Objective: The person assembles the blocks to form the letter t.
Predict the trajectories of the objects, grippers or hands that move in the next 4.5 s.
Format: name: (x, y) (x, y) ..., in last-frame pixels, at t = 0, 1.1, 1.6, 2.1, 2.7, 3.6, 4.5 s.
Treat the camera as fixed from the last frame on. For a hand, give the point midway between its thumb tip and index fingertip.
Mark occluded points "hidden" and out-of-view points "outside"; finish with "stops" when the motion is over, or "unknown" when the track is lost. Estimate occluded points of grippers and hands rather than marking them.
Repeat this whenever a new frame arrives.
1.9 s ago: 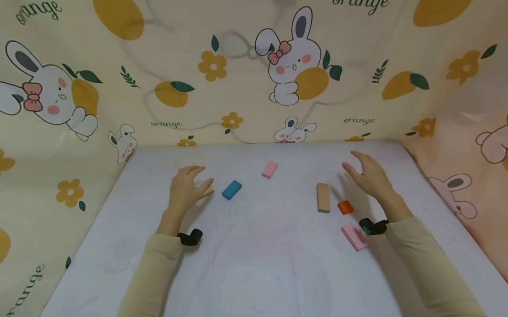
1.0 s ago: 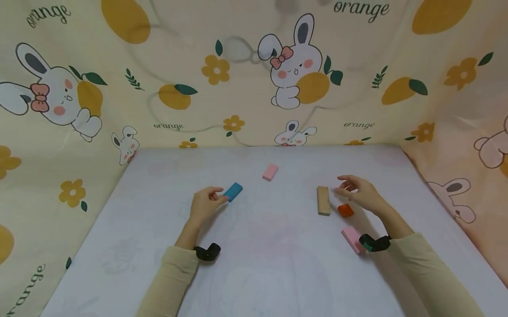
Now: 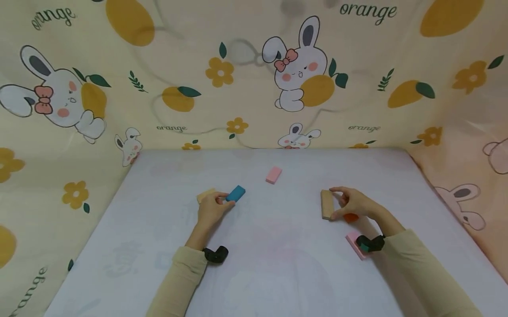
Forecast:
long wooden block: (327, 204) (326, 199) (317, 198) (306, 200) (295, 206) (280, 214) (275, 217)
right hand: (335, 203) (333, 199) (325, 199) (313, 201) (302, 207) (289, 214) (283, 216)

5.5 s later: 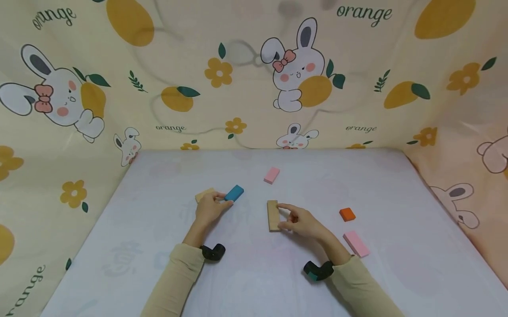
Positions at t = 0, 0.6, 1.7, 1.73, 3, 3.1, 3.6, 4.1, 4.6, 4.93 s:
blue block: (234, 194) (234, 194) (234, 195) (234, 195) (235, 193) (236, 192) (246, 190) (255, 189) (263, 190) (269, 192)
left hand: (234, 199) (234, 198) (235, 199) (235, 199) (236, 196) (236, 196) (245, 193) (254, 192) (262, 192) (267, 192)

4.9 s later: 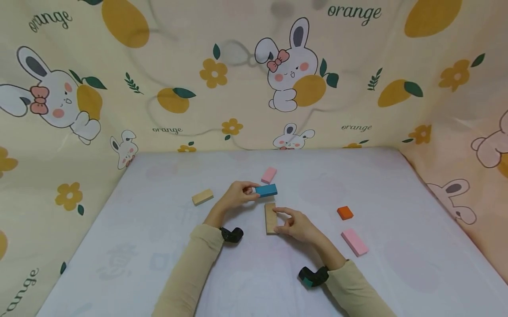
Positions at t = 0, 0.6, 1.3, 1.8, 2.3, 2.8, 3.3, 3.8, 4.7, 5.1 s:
blue block: (266, 191) (273, 192) (281, 194) (283, 197) stops
left hand: (264, 192) (271, 192) (280, 195) (281, 197) (280, 197) (280, 199) (280, 198) (279, 198) (274, 193) (268, 193)

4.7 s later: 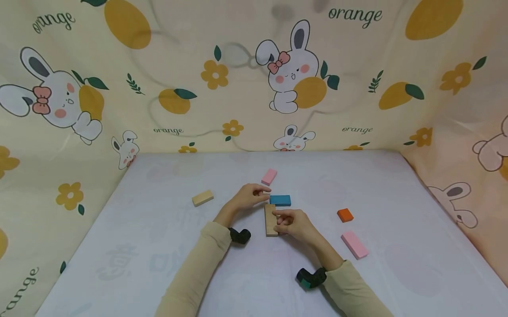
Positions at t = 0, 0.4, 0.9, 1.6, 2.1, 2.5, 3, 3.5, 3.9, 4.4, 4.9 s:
left hand: (274, 194) (268, 194) (262, 199) (252, 199) (240, 200) (232, 198) (218, 195) (205, 196) (202, 196) stops

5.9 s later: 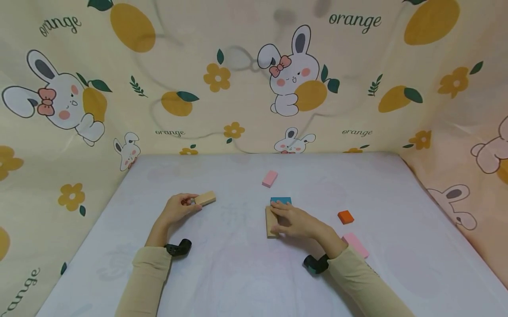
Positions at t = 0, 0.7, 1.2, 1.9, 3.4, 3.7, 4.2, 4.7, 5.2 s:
short wooden block: (206, 199) (213, 197) (223, 197) (241, 197) (253, 197) (256, 198) (259, 198) stops
left hand: (205, 201) (211, 199) (222, 199) (239, 199) (252, 197) (255, 198) (257, 198) stops

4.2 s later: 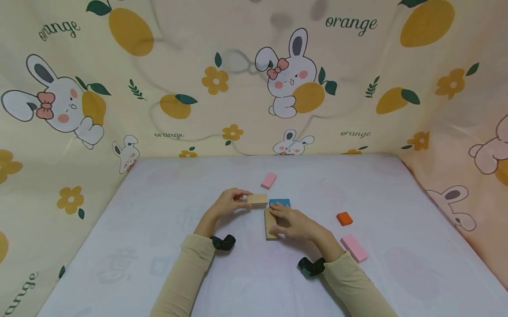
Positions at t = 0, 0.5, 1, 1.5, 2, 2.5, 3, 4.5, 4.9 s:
left hand: (256, 200) (258, 201) (258, 202) (259, 203) (260, 203) (259, 204) (260, 205) (260, 188) (263, 186)

